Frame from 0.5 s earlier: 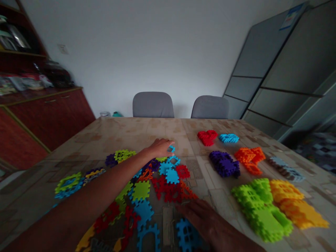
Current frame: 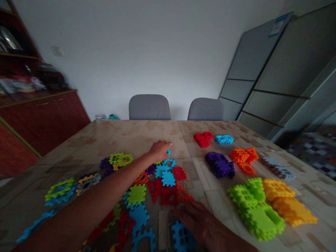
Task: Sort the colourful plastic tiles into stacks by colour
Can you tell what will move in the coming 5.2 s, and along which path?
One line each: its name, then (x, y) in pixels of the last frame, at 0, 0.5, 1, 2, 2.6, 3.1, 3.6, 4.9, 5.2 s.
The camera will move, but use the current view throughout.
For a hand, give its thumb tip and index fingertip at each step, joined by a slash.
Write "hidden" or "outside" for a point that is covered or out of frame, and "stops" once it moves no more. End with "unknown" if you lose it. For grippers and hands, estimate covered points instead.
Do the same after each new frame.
blue arch tile: (169, 152) (154, 185) outside (155, 247) (146, 245) (146, 245) (146, 245) outside outside
left hand: (171, 153)/(171, 147) (148, 191)/(163, 163) outside/(160, 224) outside/(162, 223) (172, 166)/(172, 163) (171, 161)/(171, 157) (153, 162)/(155, 162) outside/(148, 244) outside/(146, 240)
right hand: (183, 232)/(169, 213) outside/(170, 212) outside/(172, 209) outside/(170, 209) (193, 228)/(173, 207) (190, 230)/(172, 214) (189, 227)/(172, 210) (187, 230)/(173, 215) (186, 231)/(173, 216)

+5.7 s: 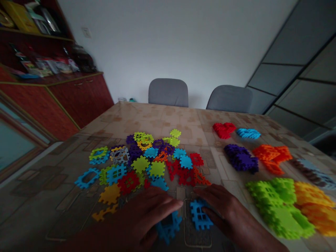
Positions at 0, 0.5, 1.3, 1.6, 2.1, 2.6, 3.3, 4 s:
blue arch tile: (169, 224) (168, 216) (168, 220) stops
blue window tile: (117, 174) (117, 174) (117, 174) (116, 173) (116, 173) (109, 169) (181, 203) (199, 225)
left hand: (145, 227)/(180, 205) (162, 236)/(174, 199) (166, 245)/(176, 204) (130, 183)/(142, 174) (118, 180)/(125, 160) (106, 175)/(114, 153) (168, 217)/(181, 173) (197, 245)/(205, 180)
right hand: (203, 208)/(190, 195) (205, 208)/(192, 197) (204, 207)/(192, 196) (205, 205)/(192, 194) (204, 206)/(191, 193) (213, 198)/(200, 188) (203, 214)/(193, 194) outside/(188, 210)

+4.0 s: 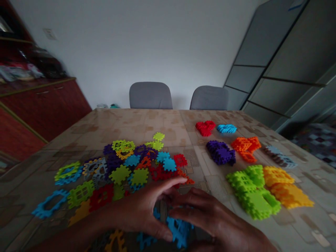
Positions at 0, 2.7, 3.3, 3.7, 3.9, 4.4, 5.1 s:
blue window tile: (179, 228) (184, 216) stops
blue arch tile: (51, 203) (85, 202) (148, 225) (150, 226) (151, 226) (153, 229) (148, 229)
left hand: (175, 251)/(186, 180) (81, 214)/(90, 181) (142, 246)/(156, 199) (153, 247)/(159, 202) outside/(161, 202) (150, 251)/(162, 203) (118, 169)/(126, 160)
right hand: outside/(167, 215) (199, 221)/(178, 199) (195, 224)/(177, 198) (195, 225)/(177, 198) (198, 226)/(178, 196) (200, 224)/(175, 196) (191, 225)/(176, 194)

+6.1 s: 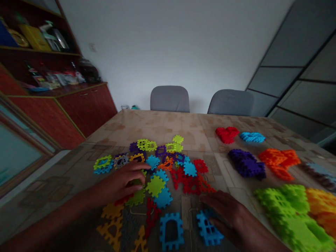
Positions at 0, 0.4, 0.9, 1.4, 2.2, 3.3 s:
blue window tile: (104, 169) (104, 169) (104, 169) (102, 171) (131, 174) (214, 224)
green frame tile: (103, 162) (103, 162) (100, 168) (103, 192) stops
left hand: (142, 185)/(143, 186) (107, 165)/(108, 150) (100, 170)/(107, 160) (106, 174)/(107, 164) (129, 166)/(132, 167) (188, 232)/(207, 204)
right hand: (210, 220)/(197, 203) (209, 216)/(196, 203) (208, 216)/(195, 203) (209, 217)/(195, 203) (210, 214)/(195, 197) (216, 224)/(214, 211)

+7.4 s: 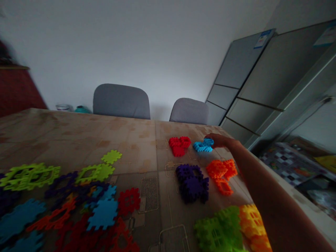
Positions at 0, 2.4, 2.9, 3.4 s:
right hand: (205, 145)/(203, 142) (206, 141)/(209, 138) (206, 144)/(208, 140) (196, 135)/(196, 131)

